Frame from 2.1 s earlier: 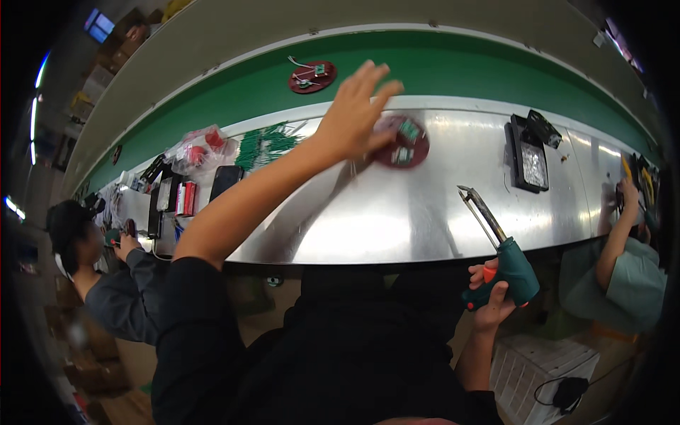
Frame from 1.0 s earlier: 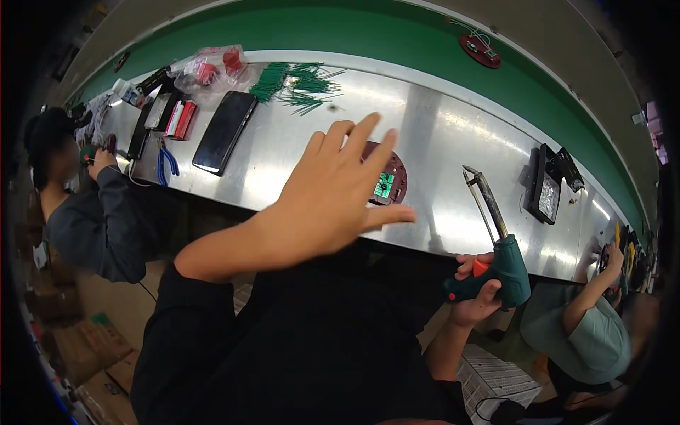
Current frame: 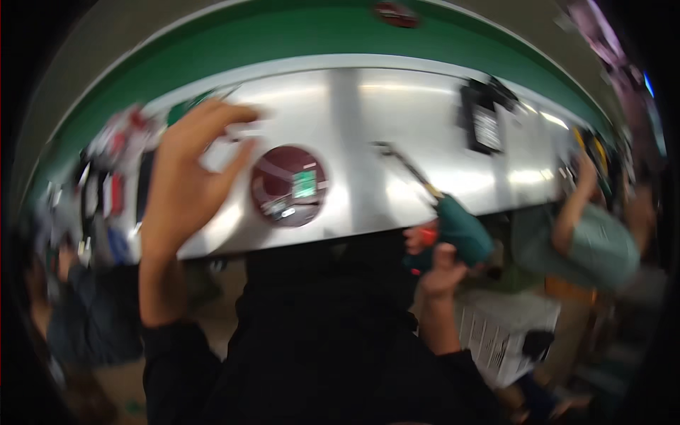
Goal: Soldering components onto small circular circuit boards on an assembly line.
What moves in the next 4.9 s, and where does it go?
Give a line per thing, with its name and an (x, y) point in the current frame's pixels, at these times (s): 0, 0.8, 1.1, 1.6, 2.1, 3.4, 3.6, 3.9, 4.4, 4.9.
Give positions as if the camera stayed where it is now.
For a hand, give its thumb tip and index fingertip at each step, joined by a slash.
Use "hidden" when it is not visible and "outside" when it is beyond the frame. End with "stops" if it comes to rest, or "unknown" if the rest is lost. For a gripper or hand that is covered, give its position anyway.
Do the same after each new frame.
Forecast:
teal soldering gun: (455, 225) (423, 219) (427, 222) (423, 219) (407, 203) (414, 215) (412, 227) (408, 238) (382, 253) (399, 227)
left hand: (251, 149)/(258, 120) (204, 119)/(199, 117) (212, 107)/(207, 106) (257, 112)/(255, 107) (251, 124)/(246, 127) (281, 176)/(278, 171) (284, 182)/(281, 176) (286, 194)/(283, 188) (274, 211)/(273, 200) (276, 204)/(278, 192)
right hand: (445, 248)/(428, 218) (408, 238)/(406, 234) (410, 240)/(406, 233) (405, 232)/(402, 227) (385, 215)/(384, 214) (405, 241)/(390, 209) (399, 250)/(386, 223) (389, 257)/(381, 248) (371, 279)/(372, 251) (379, 245)/(382, 237)

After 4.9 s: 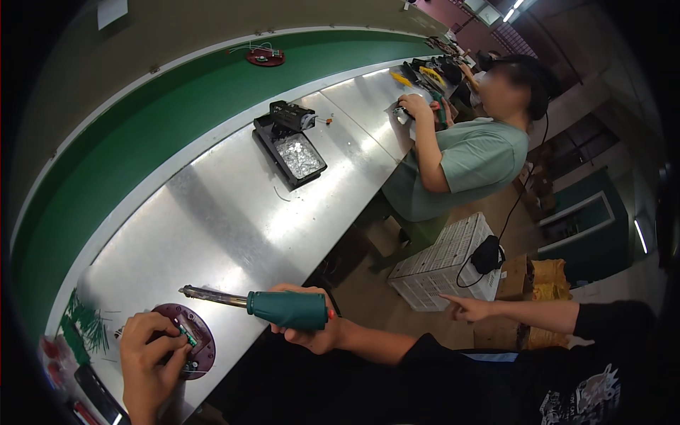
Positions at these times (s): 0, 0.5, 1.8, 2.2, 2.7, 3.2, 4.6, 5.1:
teal soldering gun: (283, 308) (272, 306) (294, 330) (308, 300) (252, 298) (248, 300) (310, 308) (298, 317)
maroon disc with circuit board: (185, 341) (185, 341) (185, 341) (185, 341) (189, 339) (200, 352) (205, 349) (205, 349)
left hand: (185, 353)/(179, 345) (182, 348)/(176, 342) (182, 331)/(177, 327) (182, 328)/(176, 327) (193, 332)/(186, 329) (187, 332)/(178, 335) (199, 329)/(191, 336) (199, 330)/(189, 335)
right hand: (277, 337)/(276, 324) (268, 330)/(270, 323) (286, 366)/(280, 333) (313, 336)/(281, 303) (256, 332)/(231, 306) (246, 331)/(230, 314) (315, 342)/(282, 309) (300, 348)/(285, 328)

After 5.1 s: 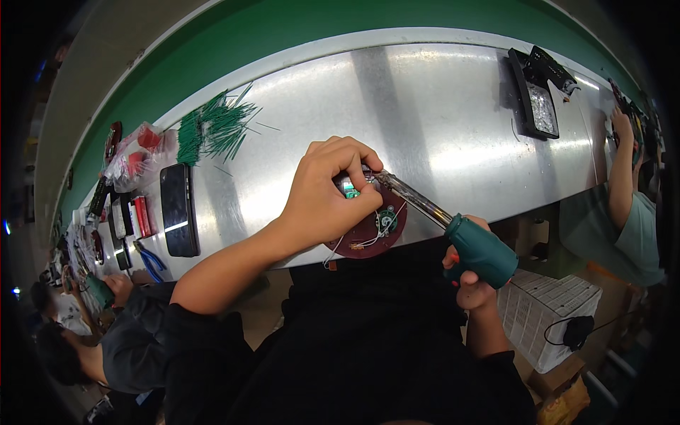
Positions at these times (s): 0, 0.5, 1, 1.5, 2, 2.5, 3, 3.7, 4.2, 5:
teal soldering gun: (476, 246) (482, 245) (476, 247) (490, 245) (479, 245) (480, 247) (515, 244) (583, 215) (543, 164) (527, 165)
left hand: (368, 193)/(355, 191) (367, 191)/(354, 190) (368, 192)/(354, 191) (370, 191)/(356, 190) (368, 191)/(355, 189) (369, 192)/(355, 189) (369, 190)/(356, 186) (362, 190)/(349, 183) (364, 193)/(353, 187) (348, 258)/(386, 159)
right hand: (462, 277)/(448, 248) (470, 278)/(452, 248) (464, 274)/(450, 253) (481, 280)/(456, 247) (470, 274)/(452, 246) (468, 276)/(451, 254) (502, 276)/(475, 230) (561, 198)/(556, 191) (529, 177)/(503, 158) (511, 177)/(489, 162)

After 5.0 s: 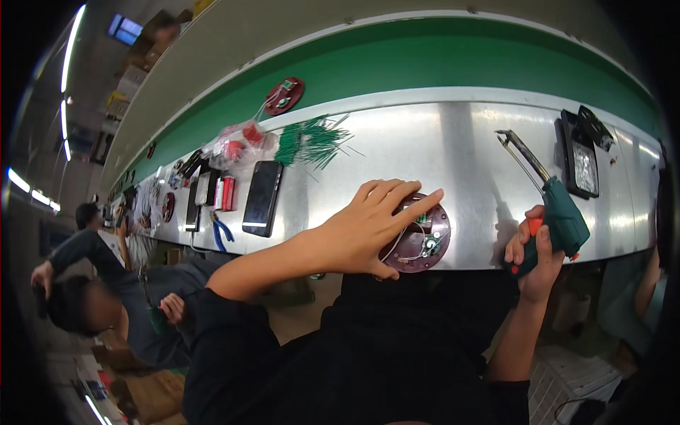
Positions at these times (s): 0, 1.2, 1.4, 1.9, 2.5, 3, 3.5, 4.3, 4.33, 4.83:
teal soldering gun: (562, 215) (569, 203) (554, 192) (552, 194) (536, 205) (567, 214) (534, 242) (498, 263) stops
maroon disc with circuit board: (415, 234) (440, 40) stops
maroon disc with circuit board: (284, 96) (335, 66) (347, 100) (380, 197) (381, 202) stops
small thin-lead component: hidden hidden hidden hidden hidden (379, 142) (394, 185) hidden hidden hidden
left hand: (395, 272)/(442, 191) (352, 84)/(323, 53) (374, 130)/(352, 79) (403, 219)/(378, 172) (335, 149)/(337, 143) (367, 147)/(366, 140) (388, 190)/(385, 184) (392, 198)/(387, 189) stops
right hand: (545, 224)/(530, 211) (550, 205)/(539, 198) (539, 200)/(528, 193) (538, 204)/(526, 198) (516, 214)/(508, 207) (554, 224)/(535, 212) (521, 264)/(510, 233) (473, 288)/(471, 273) stops

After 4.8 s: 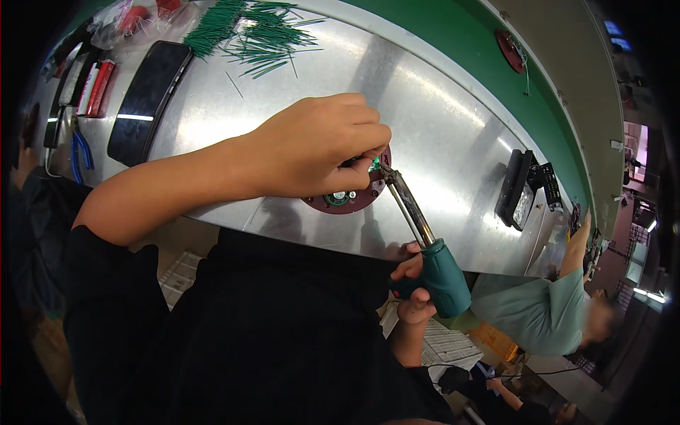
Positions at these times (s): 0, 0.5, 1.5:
teal soldering gun: (443, 274) (449, 266) (452, 250)
left hand: (357, 163)/(359, 153) (342, 164)/(348, 151) (354, 179)/(365, 170)
right hand: (424, 301)/(404, 266) (437, 291)/(405, 248) (445, 271)/(426, 231)

